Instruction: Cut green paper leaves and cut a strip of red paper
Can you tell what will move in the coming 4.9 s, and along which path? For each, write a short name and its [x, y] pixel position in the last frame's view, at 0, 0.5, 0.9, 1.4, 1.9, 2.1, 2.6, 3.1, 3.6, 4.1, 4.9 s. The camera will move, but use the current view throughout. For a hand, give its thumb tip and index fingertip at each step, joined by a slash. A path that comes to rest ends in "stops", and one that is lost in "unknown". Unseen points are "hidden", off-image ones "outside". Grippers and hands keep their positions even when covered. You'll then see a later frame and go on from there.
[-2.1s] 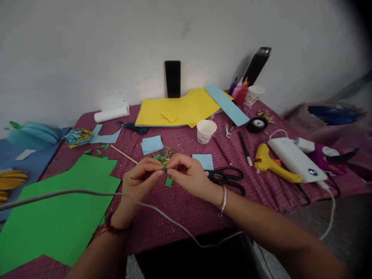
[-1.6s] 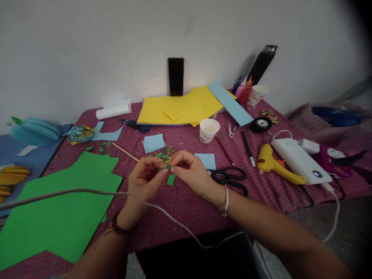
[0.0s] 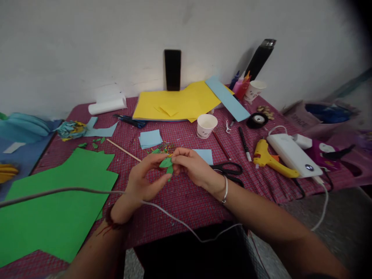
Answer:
small green paper leaf: [166, 163] [164, 161] [165, 156] [164, 160] [161, 159] [160, 159] [153, 155] [147, 156] [142, 156] [142, 157] [145, 157]
large black-handled scissors: [221, 170] [221, 170] [221, 170] [221, 170] [221, 170] [221, 170] [216, 171] [226, 169] [183, 177] [178, 181] [180, 180]
left hand: [168, 172]/[169, 158] [161, 166]/[160, 168] [164, 163]/[158, 155] [162, 161]/[163, 169] [165, 161]/[163, 162] [166, 161]/[162, 160] [152, 154]/[149, 158] [147, 156]/[143, 158] [142, 156]/[140, 158] [143, 156]/[139, 159] [145, 155]/[141, 159]
right hand: [170, 160]/[174, 163] [169, 163]/[170, 157] [169, 159]/[174, 161] [167, 162]/[170, 160] [166, 161]/[170, 165] [164, 159]/[167, 163] [235, 183]/[223, 173] [230, 180]/[225, 167] [184, 195]/[176, 172] [180, 194]/[172, 176] [183, 193]/[174, 174]

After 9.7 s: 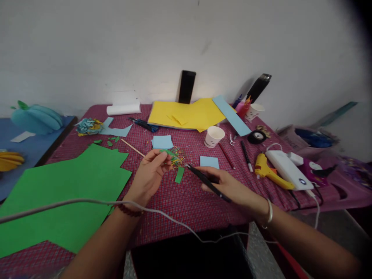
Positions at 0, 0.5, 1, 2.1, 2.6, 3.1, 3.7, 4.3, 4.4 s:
small green paper leaf: [169, 153] [178, 166] [182, 167] [181, 166] [181, 165] [185, 168] [184, 164] [179, 162] [180, 162]
large black-handled scissors: [203, 178] [204, 201] stops
left hand: [168, 154]/[164, 156] [176, 168]/[177, 166] [179, 168]/[180, 170] [183, 161]/[177, 167] [182, 162]/[176, 166] [181, 170]/[186, 168] [180, 164]/[181, 162] [181, 162]/[176, 164] [181, 163]/[176, 164]
right hand: [201, 186]/[193, 171] [212, 206]/[199, 190] [187, 169]/[188, 179] [185, 168]/[187, 173] [184, 169]/[187, 171] [191, 157]/[187, 174] [189, 166]/[192, 168] [187, 171]/[185, 167] [185, 169]/[186, 168]

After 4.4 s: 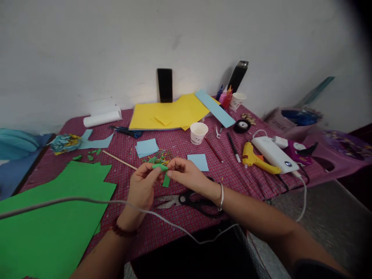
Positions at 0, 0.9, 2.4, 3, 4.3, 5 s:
small green paper leaf: [161, 167] [167, 176] [162, 168] [142, 161] [137, 165] [139, 164]
large black-handled scissors: [192, 201] [192, 201] [192, 201] [192, 200] [173, 183] [173, 182]
left hand: [163, 168]/[158, 170] [163, 177]/[168, 172] [165, 167]/[161, 173] [142, 161]/[139, 167] [139, 163]/[133, 168] [140, 163]/[135, 167]
right hand: [167, 174]/[169, 172] [170, 170]/[173, 172] [166, 170]/[171, 171] [209, 205]/[191, 193] [176, 196]/[166, 181] [175, 195]/[167, 180]

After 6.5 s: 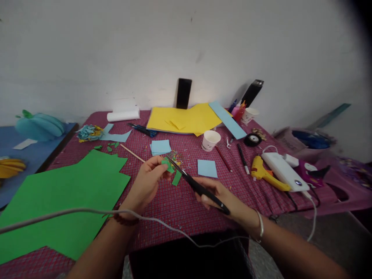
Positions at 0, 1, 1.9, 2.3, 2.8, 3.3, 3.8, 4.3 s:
small green paper leaf: [167, 164] [175, 165] [176, 170] [177, 161] [162, 157] [149, 150] [153, 153] [153, 157]
large black-handled scissors: [195, 185] [192, 203] [192, 203] [192, 203] [192, 205] [192, 204] [203, 176] [182, 179]
left hand: [171, 165]/[166, 168] [179, 177]/[180, 161] [177, 173]/[170, 177] [170, 158]/[174, 163] [166, 159]/[161, 162] [153, 153]/[148, 153] [158, 156]/[152, 157] [157, 156]/[152, 160]
right hand: [198, 198]/[187, 179] [177, 174]/[178, 171] [177, 170]/[180, 171] [177, 169]/[181, 172] [196, 197]/[189, 193] [210, 219]/[192, 201] [206, 195]/[192, 174] [185, 192]/[176, 176]

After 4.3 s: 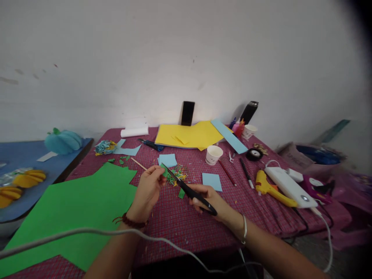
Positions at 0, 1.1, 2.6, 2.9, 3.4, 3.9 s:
small green paper leaf: [163, 168] [163, 169] [163, 169] [163, 169] [163, 165] [174, 178]
large black-handled scissors: [189, 191] [188, 191] [187, 193] [186, 192] [192, 211] [190, 212]
left hand: [167, 168]/[162, 171] [166, 170]/[163, 174] [167, 171]/[164, 175] [168, 170]/[165, 175] [169, 168]/[164, 169] [180, 180]/[179, 183]
right hand: [191, 202]/[182, 188] [189, 203]/[181, 188] [186, 202]/[179, 190] [186, 202]/[180, 190] [201, 220]/[189, 209] [180, 177]/[181, 178]

